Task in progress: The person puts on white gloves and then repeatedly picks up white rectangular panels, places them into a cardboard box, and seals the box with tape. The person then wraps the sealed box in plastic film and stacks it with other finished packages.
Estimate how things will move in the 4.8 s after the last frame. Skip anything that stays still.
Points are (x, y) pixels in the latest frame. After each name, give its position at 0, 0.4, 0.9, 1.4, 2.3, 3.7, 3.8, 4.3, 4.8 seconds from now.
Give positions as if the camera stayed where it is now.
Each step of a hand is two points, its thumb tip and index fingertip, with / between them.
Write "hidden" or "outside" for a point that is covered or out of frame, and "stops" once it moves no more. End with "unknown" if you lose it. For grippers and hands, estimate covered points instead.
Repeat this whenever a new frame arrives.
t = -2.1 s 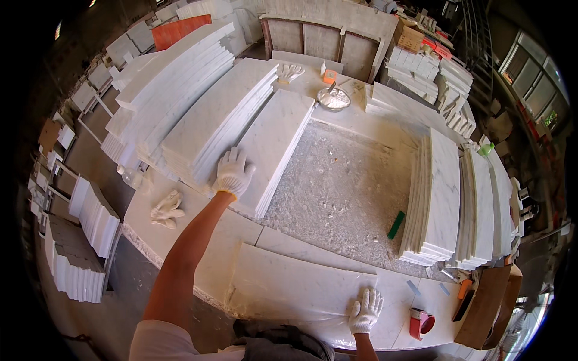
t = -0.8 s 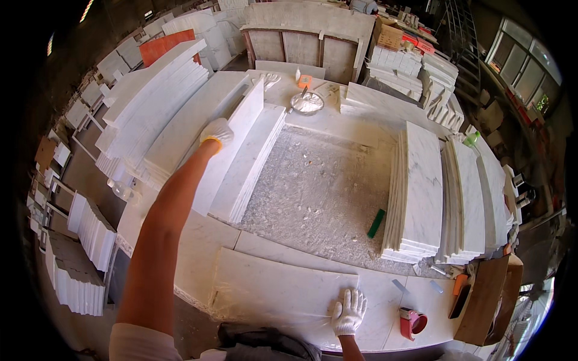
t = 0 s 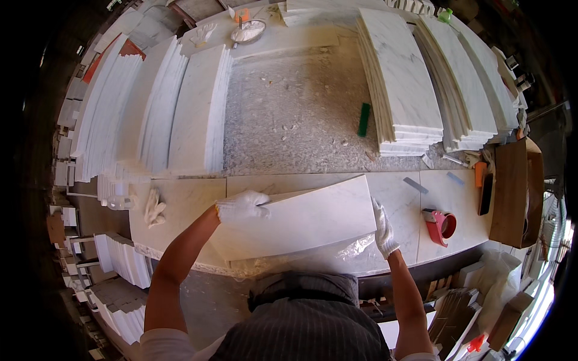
white marble panel: (144, 101) (144, 101) (144, 101) (144, 101) (144, 101) (144, 101) (144, 101) (145, 99) (148, 88)
left hand: (269, 215)/(267, 212) (273, 211)/(272, 208) (284, 207)/(283, 203) (230, 222)/(216, 214) (230, 226)/(224, 220) (138, 118)/(130, 120) (137, 117)/(129, 120) (165, 90)/(150, 86) (152, 94)/(143, 90)
right hand: (376, 216)/(373, 201) (382, 214)/(372, 204) (368, 217)/(375, 201) (365, 214)/(374, 200) (363, 216)/(374, 206) (362, 220)/(370, 208) stops

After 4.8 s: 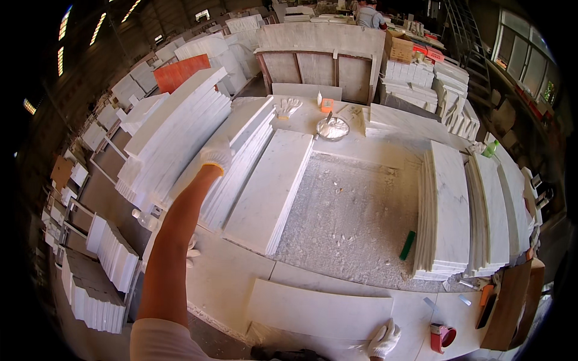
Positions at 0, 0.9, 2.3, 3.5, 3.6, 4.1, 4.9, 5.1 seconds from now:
white marble panel: (222, 143) (327, 317) (315, 312) (319, 310) stops
left hand: (227, 152)/(217, 142) (307, 331)/(314, 321) (313, 335)/(317, 327) (258, 306)/(242, 296) (257, 313)/(241, 301) (251, 324)/(245, 320) (242, 321)/(245, 321) (249, 324)/(254, 326)
right hand: (378, 325)/(389, 315) (398, 327)/(391, 316) (418, 310)/(413, 312) (388, 309)/(401, 294) (390, 325)/(408, 309) (376, 346)/(380, 343) (376, 345)/(379, 344) (375, 344)/(370, 345)

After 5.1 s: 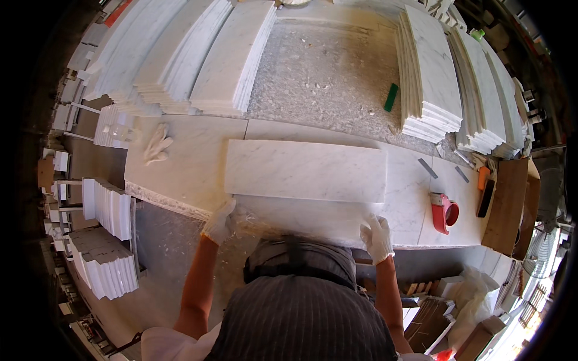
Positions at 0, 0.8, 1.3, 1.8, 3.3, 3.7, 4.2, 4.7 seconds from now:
clear plastic film: (301, 221) (306, 153) (301, 149) (307, 152) (309, 153) (310, 156) (312, 163) (313, 163)
left hand: (231, 201)/(238, 202) (281, 192)/(285, 174) (275, 171)/(277, 151) (242, 143)/(236, 142) (184, 42)/(171, 40) (186, 25)/(173, 27) (194, 16)/(177, 20) (209, 18)/(185, 17)
right hand: (373, 214)/(367, 218) (410, 143)/(401, 133) (366, 166)/(377, 151) (378, 144)/(378, 148) (380, 146)/(382, 155) (382, 147)/(382, 156) stops

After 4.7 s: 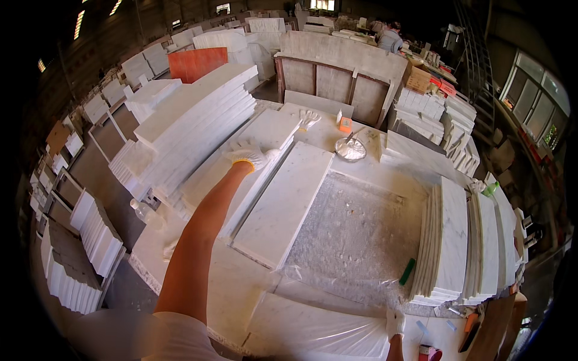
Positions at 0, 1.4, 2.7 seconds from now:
white marble panel: (244, 161) (343, 342) (320, 329)
clear plastic film: (325, 314) (339, 301) (329, 296)
left hand: (274, 155)/(250, 138) (325, 334)/(318, 328) (332, 349)/(347, 347)

